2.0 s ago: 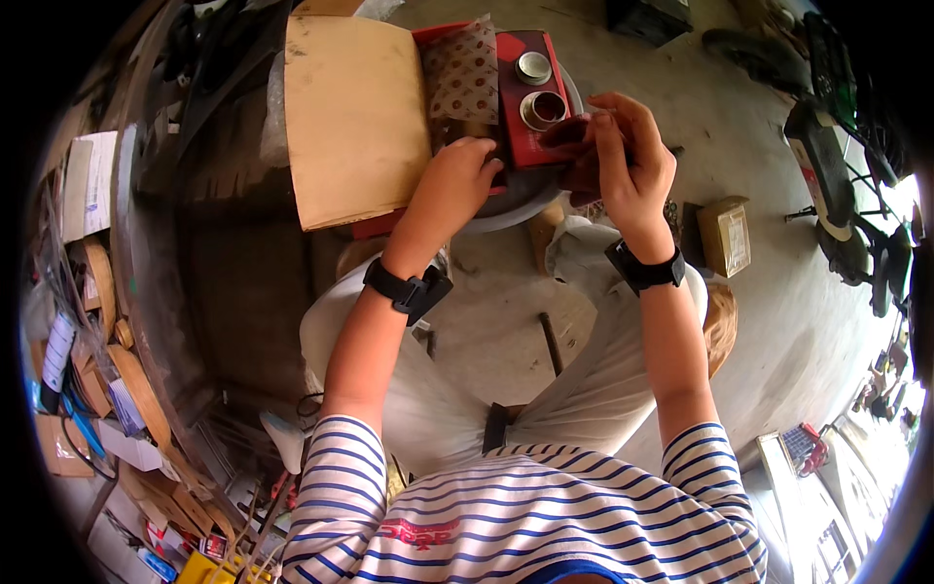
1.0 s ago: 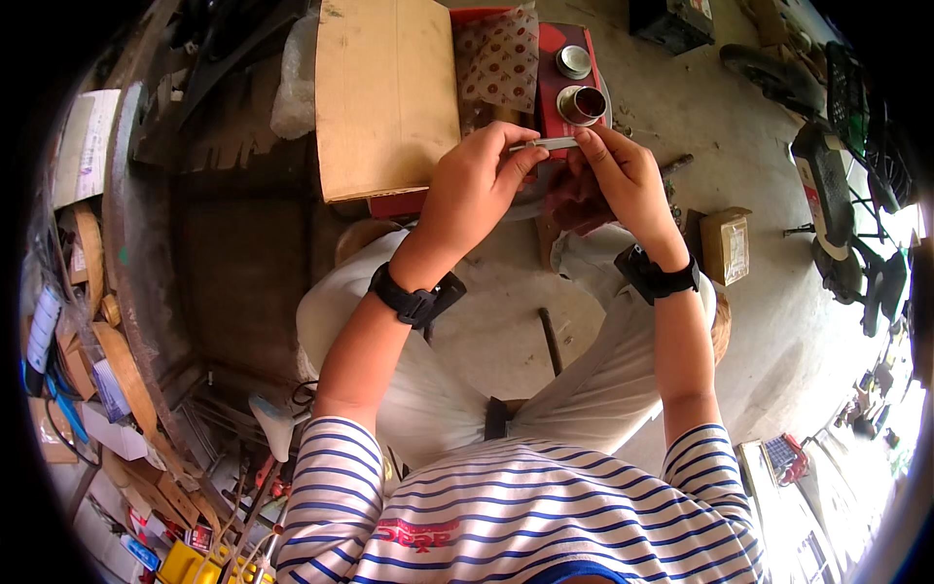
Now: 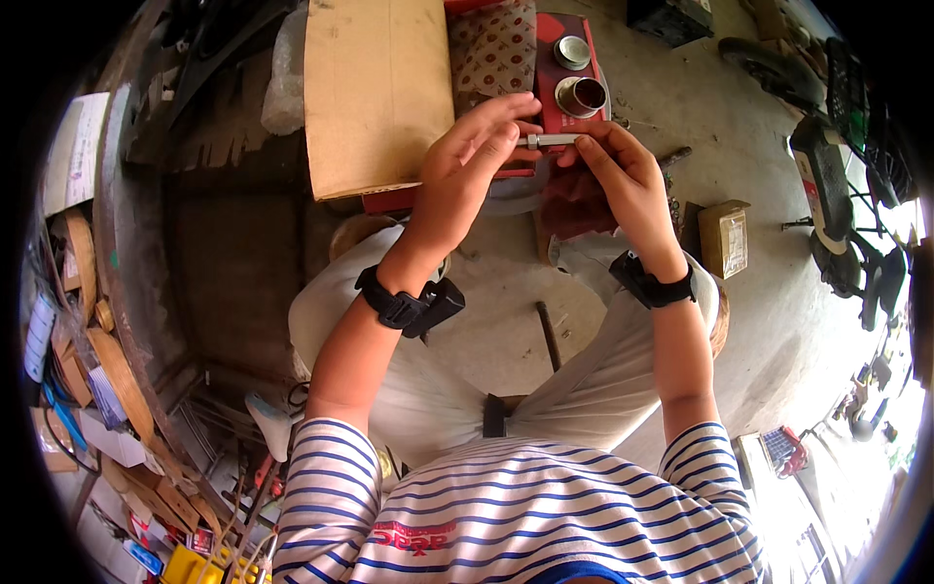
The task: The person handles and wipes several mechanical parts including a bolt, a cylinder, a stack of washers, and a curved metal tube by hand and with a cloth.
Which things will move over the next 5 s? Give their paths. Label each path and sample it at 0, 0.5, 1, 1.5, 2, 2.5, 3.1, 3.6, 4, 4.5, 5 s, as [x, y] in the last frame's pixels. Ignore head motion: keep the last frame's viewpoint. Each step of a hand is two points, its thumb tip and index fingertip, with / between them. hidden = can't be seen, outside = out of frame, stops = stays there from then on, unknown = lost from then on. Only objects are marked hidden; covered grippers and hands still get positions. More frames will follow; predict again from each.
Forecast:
silver hex nut: [533, 142] [513, 154] [516, 162] [517, 158] [518, 153] [532, 160] [527, 151] [529, 131] stops
dark red cloth: [576, 204] [561, 206] [558, 203] [557, 207] [558, 211] [563, 209] [560, 204] [564, 208] [556, 207] stops
left hand: [501, 114]/[523, 92] [504, 122]/[526, 147] [512, 134]/[517, 124] [533, 158]/[538, 143] [528, 160]/[518, 118] [533, 173]/[534, 144] [517, 136]/[519, 135] [540, 174]/[533, 127] [523, 152]/[513, 113] [531, 156]/[522, 98] [525, 154]/[517, 87]
right hand: [584, 139]/[569, 131] [572, 154]/[555, 141] [567, 152]/[556, 135] [563, 144]/[552, 138] [570, 138]/[558, 133] [583, 136]/[569, 145] [581, 137]/[569, 138] [591, 131]/[578, 131] stops

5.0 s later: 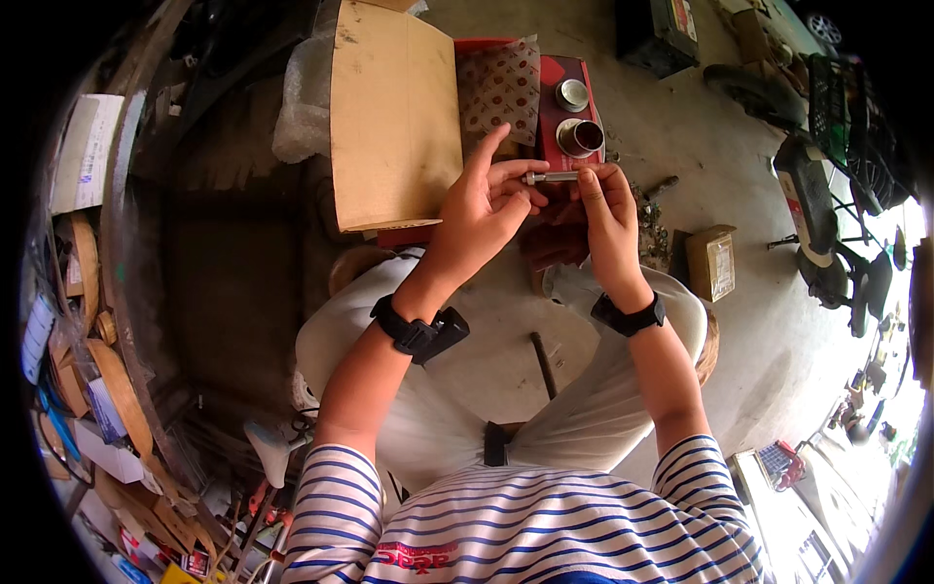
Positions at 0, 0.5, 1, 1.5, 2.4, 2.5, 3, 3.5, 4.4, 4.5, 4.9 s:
left hand: [527, 193]/[520, 130] [524, 178]/[522, 145] [539, 191]/[533, 154] [529, 191]/[529, 163] [528, 191]/[513, 134] [522, 190]/[515, 155] [517, 177]/[521, 168] [523, 186]/[526, 174] [521, 193]/[514, 146] [519, 185]/[506, 136] [506, 172]/[517, 170]

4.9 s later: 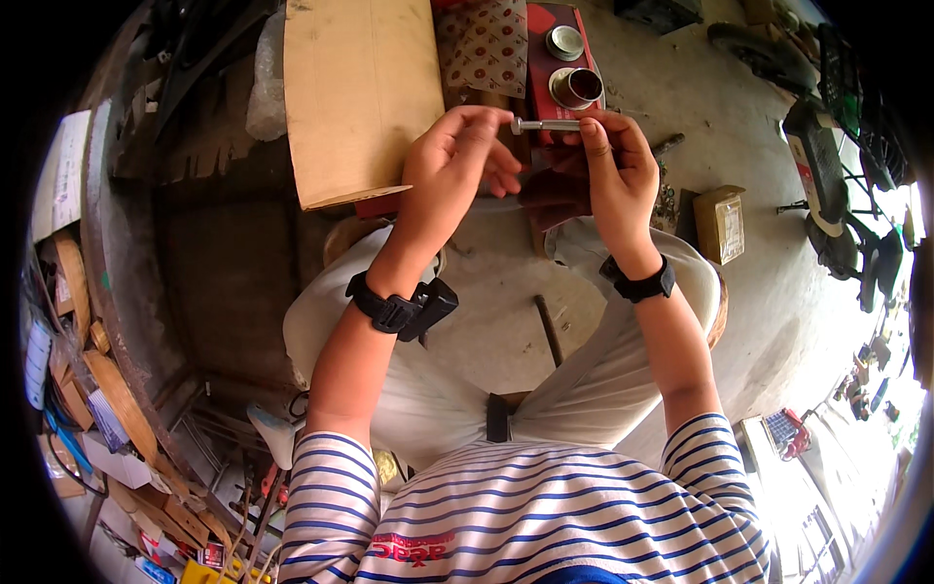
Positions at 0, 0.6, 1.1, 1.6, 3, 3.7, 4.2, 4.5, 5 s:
silver threaded bolt: [549, 126] [549, 128] [545, 129] [543, 132] [531, 138] [540, 129] [544, 139] stops
silver hex nut: [517, 126] [513, 131] [511, 132] [510, 140] [475, 138] [511, 142] [512, 141] [510, 144] [502, 145]
left hand: [495, 126]/[508, 124] [520, 150]/[515, 113] [504, 131]/[509, 132] [513, 151]/[514, 113] [475, 124]/[500, 129] [518, 152]/[506, 123] stops
right hand: [587, 122]/[577, 117] [591, 121]/[577, 116] [587, 121]/[574, 117] [588, 119]/[573, 123] [569, 137]/[563, 124] [582, 134]/[572, 117] [590, 143]/[576, 133] [574, 150]/[567, 131] [571, 137]/[581, 149]

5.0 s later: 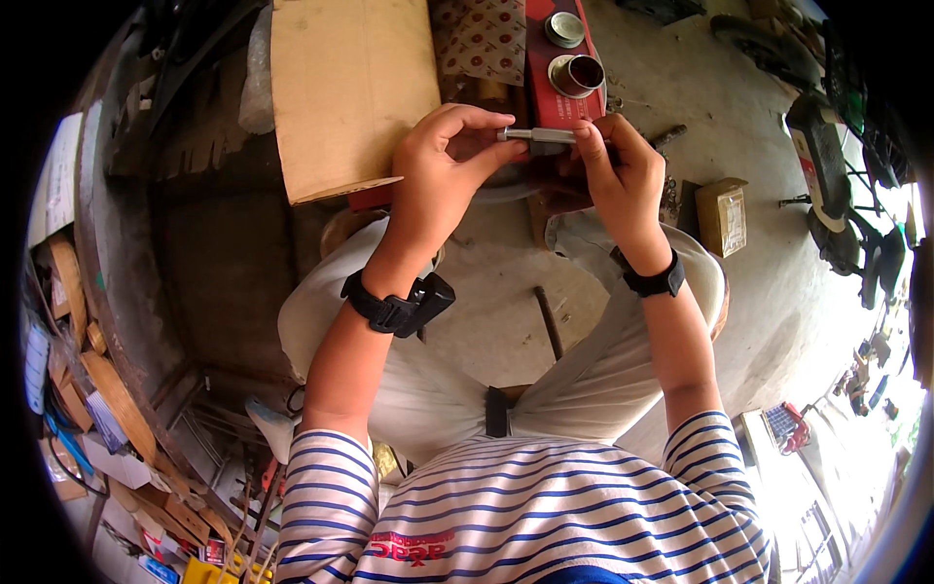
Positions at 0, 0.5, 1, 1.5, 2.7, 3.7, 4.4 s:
silver threaded bolt: [541, 134] [529, 133] [532, 126] [532, 120] [529, 113] [545, 128] [565, 106]
silver hex nut: [501, 134] [491, 128] [492, 122] [490, 117] hidden [509, 122] [538, 95]
left hand: [513, 145]/[507, 124] [509, 137]/[509, 121] [506, 130]/[509, 113] [508, 124]/[508, 107] [511, 125]/[509, 110] [519, 133]/[510, 87] [518, 123]/[531, 115]
right hand: [572, 126]/[582, 139] [568, 118]/[547, 129] [546, 134]/[534, 147] [561, 112]/[541, 130] [591, 104]/[552, 133] [577, 111]/[550, 153] [606, 100]/[567, 140]

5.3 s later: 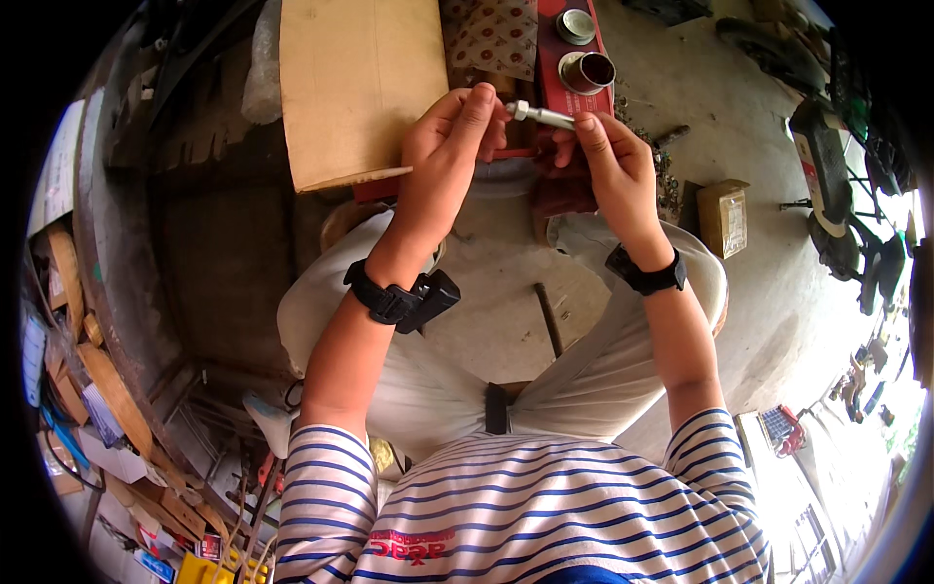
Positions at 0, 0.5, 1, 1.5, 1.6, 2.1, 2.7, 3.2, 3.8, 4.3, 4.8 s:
left hand: [491, 102]/[497, 102] [508, 107]/[503, 83] [524, 131]/[517, 103] [499, 104]/[504, 66] [495, 98]/[501, 70] [513, 116]/[507, 75] [506, 125]/[508, 86] [511, 111]/[513, 113] [517, 117]/[515, 107] [528, 138]/[523, 119] [517, 142]/[521, 118]
right hand: [583, 113]/[556, 136] [572, 116]/[553, 135] [573, 115]/[552, 128] [571, 114]/[553, 126] [570, 113]/[553, 125] [571, 115]/[557, 120] [564, 120]/[549, 117] [574, 115]/[561, 110] [574, 117]/[560, 114] [587, 110]/[568, 108] [577, 115]/[561, 110]

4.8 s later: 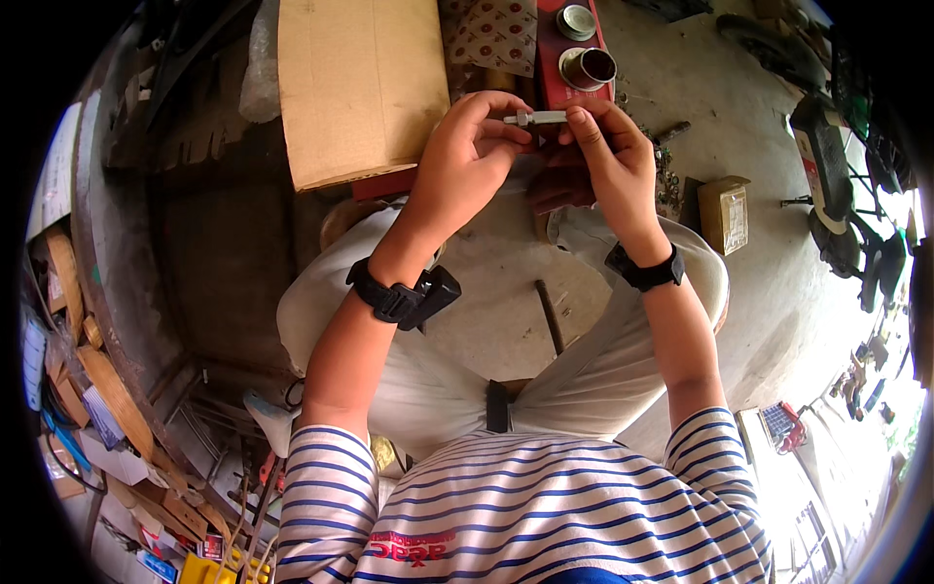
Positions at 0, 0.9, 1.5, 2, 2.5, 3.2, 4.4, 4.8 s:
silver threaded bolt: [540, 117] [543, 122] [537, 122] [524, 113] [525, 122] [519, 118] [502, 137] [535, 107]
silver hex nut: [522, 118] [523, 123] [524, 120] [512, 106] [513, 106] [508, 113] hidden [523, 97]
dark red cloth: [560, 184] [560, 185] [557, 196] [558, 204] [557, 209] [552, 204] [543, 204] [547, 196]
left hand: [518, 138]/[521, 114] [526, 115]/[536, 143] [540, 122]/[525, 92] [522, 141]/[536, 117] [505, 105]/[534, 120] [511, 106]/[540, 115] [516, 99]/[531, 105] [537, 107]/[539, 112]
right hand: [579, 111]/[562, 106] [575, 105]/[565, 128] [570, 108]/[559, 154] [554, 116]/[547, 152] [548, 119]/[541, 178] [547, 124]/[538, 158] [528, 149]/[519, 164] [565, 122]/[548, 155]

